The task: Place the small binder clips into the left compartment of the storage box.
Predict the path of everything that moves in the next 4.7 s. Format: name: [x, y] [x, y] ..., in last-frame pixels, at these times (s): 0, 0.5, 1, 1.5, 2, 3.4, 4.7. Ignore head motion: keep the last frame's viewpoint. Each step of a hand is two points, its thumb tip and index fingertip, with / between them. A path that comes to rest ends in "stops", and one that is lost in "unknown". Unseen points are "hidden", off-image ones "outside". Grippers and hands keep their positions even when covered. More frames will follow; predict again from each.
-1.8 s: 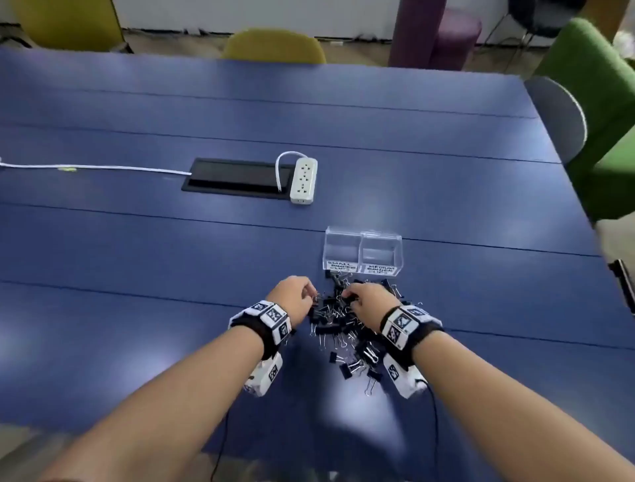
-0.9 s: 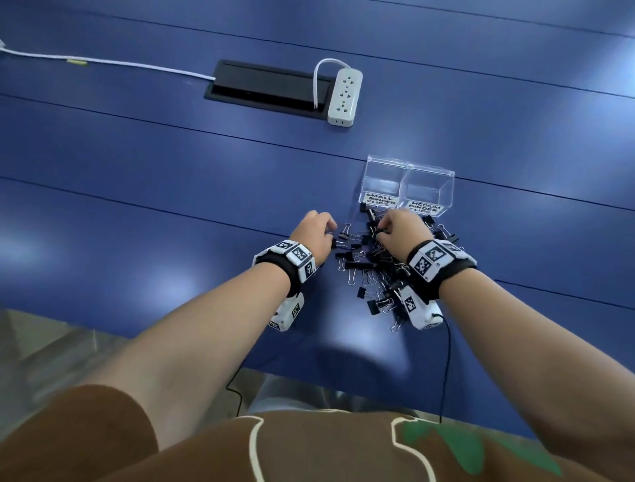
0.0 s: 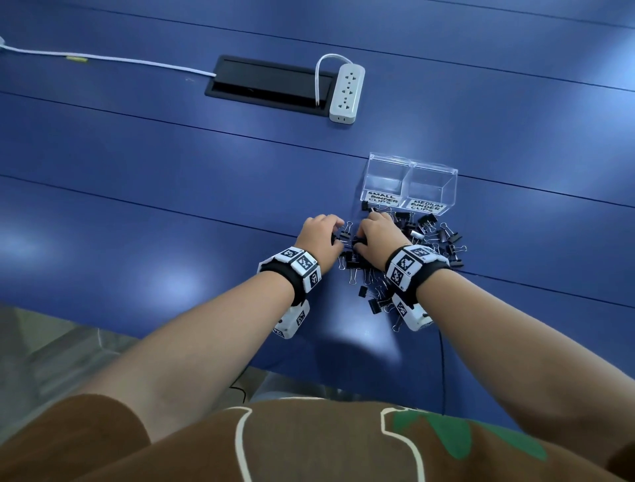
left hand: [336, 240]/[340, 225] [334, 245]/[342, 232] [345, 217]/[350, 214] [376, 183]/[386, 175] [346, 236]/[343, 228] [341, 227]/[351, 221] [374, 210]/[382, 211]
right hand: [357, 243]/[362, 234] [358, 240]/[359, 233] [396, 168]/[394, 170] [382, 226]/[378, 223] [372, 222]/[375, 222] [386, 196]/[394, 197] [402, 231]/[402, 221]

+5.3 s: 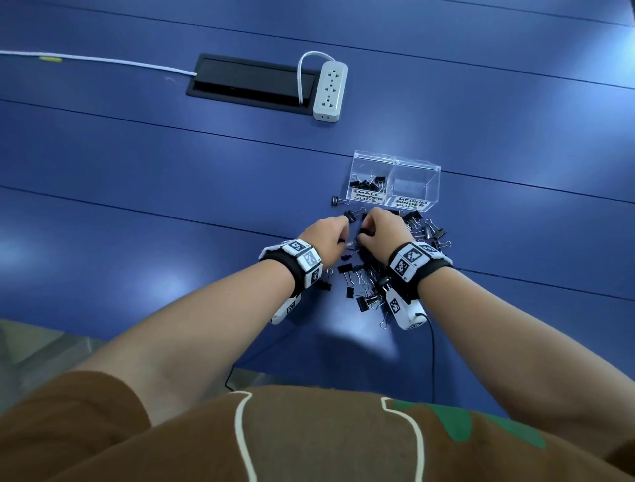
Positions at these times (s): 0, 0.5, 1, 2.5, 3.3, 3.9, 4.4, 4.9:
small black binder clip: [336, 201] [336, 201] [336, 201] hidden [355, 212] hidden hidden hidden
left hand: [342, 242]/[344, 237] [320, 252]/[324, 251] [324, 257]/[328, 254] [366, 210]/[374, 209] [357, 216]/[353, 213] [335, 195]/[341, 190] [308, 268]/[306, 252] [311, 256]/[311, 250]
right hand: [364, 235]/[367, 229] [356, 250]/[347, 244] [353, 258]/[354, 252] [419, 216]/[405, 219] [380, 223]/[384, 226] [384, 169]/[381, 178] [339, 257]/[326, 254] [342, 224]/[332, 209]

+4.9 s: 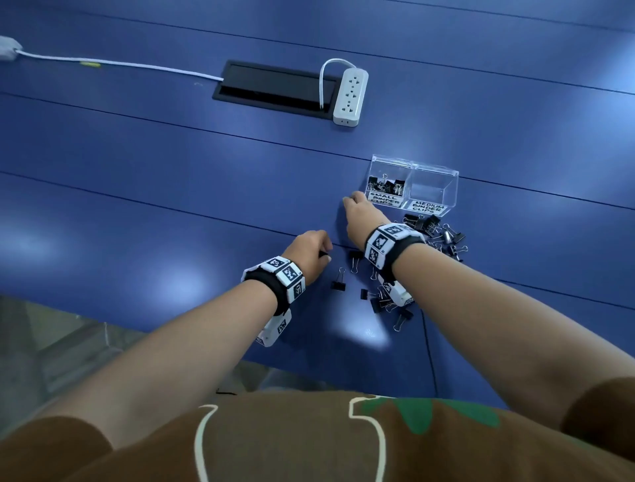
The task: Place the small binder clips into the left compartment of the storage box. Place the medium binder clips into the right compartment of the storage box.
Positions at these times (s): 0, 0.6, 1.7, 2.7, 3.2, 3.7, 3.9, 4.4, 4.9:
small black binder clip: [323, 253] [353, 180] hidden hidden hidden hidden hidden hidden hidden
left hand: [326, 255]/[327, 250] [353, 182]/[359, 180] [345, 274]/[346, 266] [378, 284]/[371, 287] [364, 285]/[360, 273] [379, 304]/[385, 292] [379, 297]/[377, 284] [389, 191]/[377, 193] [380, 183]/[388, 179]
right hand: [359, 226]/[349, 210] [375, 244]/[367, 234] [380, 269]/[365, 266] [400, 299]/[408, 296] [424, 283]/[422, 283] [385, 267]/[386, 257] [379, 261]/[387, 253] [428, 228]/[426, 229] [415, 167]/[403, 171]

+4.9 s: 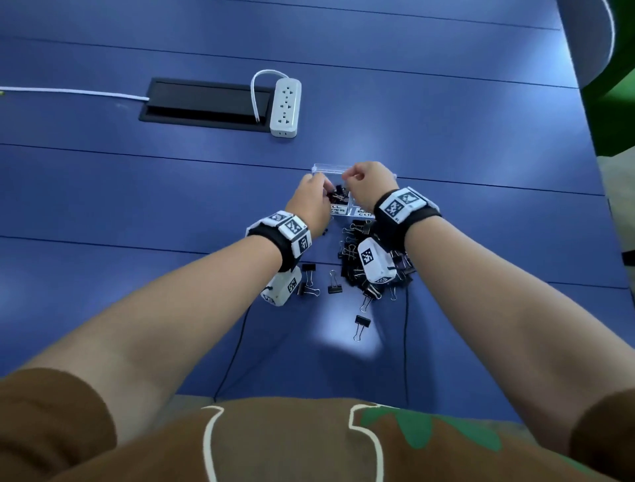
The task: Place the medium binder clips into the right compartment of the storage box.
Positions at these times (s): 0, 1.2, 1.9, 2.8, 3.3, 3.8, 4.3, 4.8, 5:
left hand: [321, 195]/[329, 190] [291, 246]/[300, 244] [329, 257]/[329, 250] [352, 234]/[351, 230] [346, 242]/[346, 242] [363, 247]/[355, 238] [336, 247]/[342, 239] [350, 238]/[343, 233] [342, 200]/[336, 199]
right hand: [352, 176]/[342, 181] [355, 244]/[350, 241] [351, 201]/[351, 198] [370, 242]/[373, 236] [404, 242]/[397, 235] [383, 250]/[383, 243] [406, 235]/[392, 239] [371, 247]/[370, 242] [367, 249]/[367, 242]

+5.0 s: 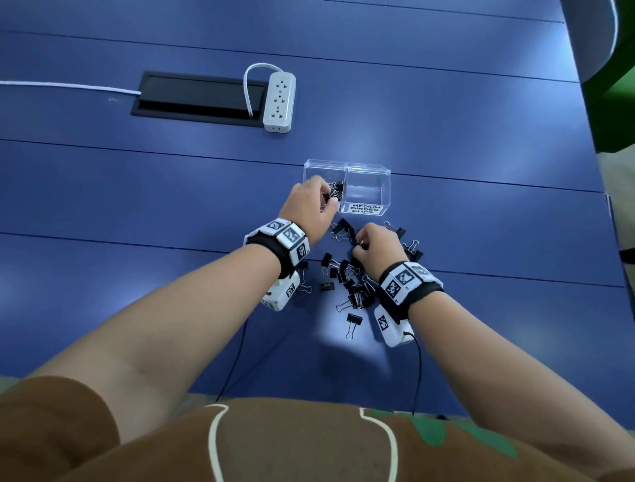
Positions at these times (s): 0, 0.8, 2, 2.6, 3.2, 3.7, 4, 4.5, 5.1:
small black binder clip: hidden hidden hidden hidden [376, 233] [374, 227] [356, 183] hidden hidden
left hand: [334, 196]/[328, 195] [339, 237]/[339, 223] [347, 256]/[343, 249] [345, 260]/[344, 249] [343, 260]/[339, 252] [327, 181]/[327, 177] [314, 186]/[320, 183] [323, 264]/[331, 259] [336, 287]/[335, 273]
right hand: [360, 246]/[360, 239] [355, 196]/[345, 201] [390, 248]/[383, 247] [377, 248]/[381, 243] [383, 234]/[372, 225] [369, 231]/[369, 225] [353, 186]/[350, 178] [363, 232]/[353, 234] [352, 261]/[354, 251]

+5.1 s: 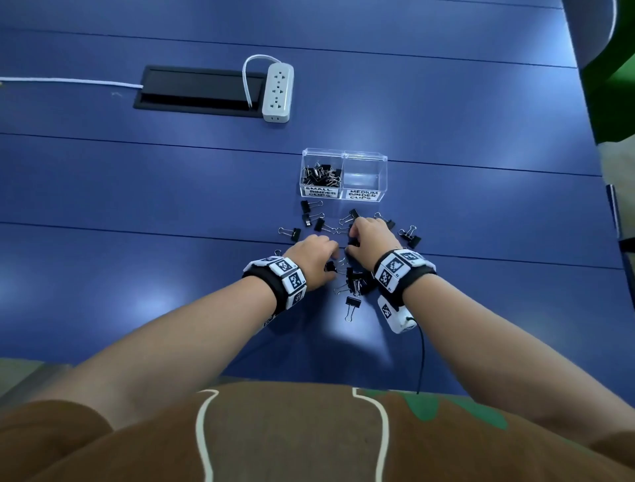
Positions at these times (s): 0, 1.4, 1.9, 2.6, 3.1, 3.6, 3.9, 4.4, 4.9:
left hand: [335, 271]/[334, 257] [325, 206]/[327, 200] [314, 188]/[320, 183] [340, 273]/[345, 262] [329, 264]/[331, 258] [338, 282]/[338, 275] [335, 269]/[332, 262] [379, 292]/[398, 283] [372, 287]/[382, 281]
right hand: [350, 246]/[352, 237] [369, 222]/[365, 225] [338, 164]/[329, 165] [382, 264]/[373, 261] [371, 270]/[373, 263] [386, 246]/[376, 240] [420, 278]/[416, 273] [424, 267]/[419, 264] [415, 262]/[412, 260]

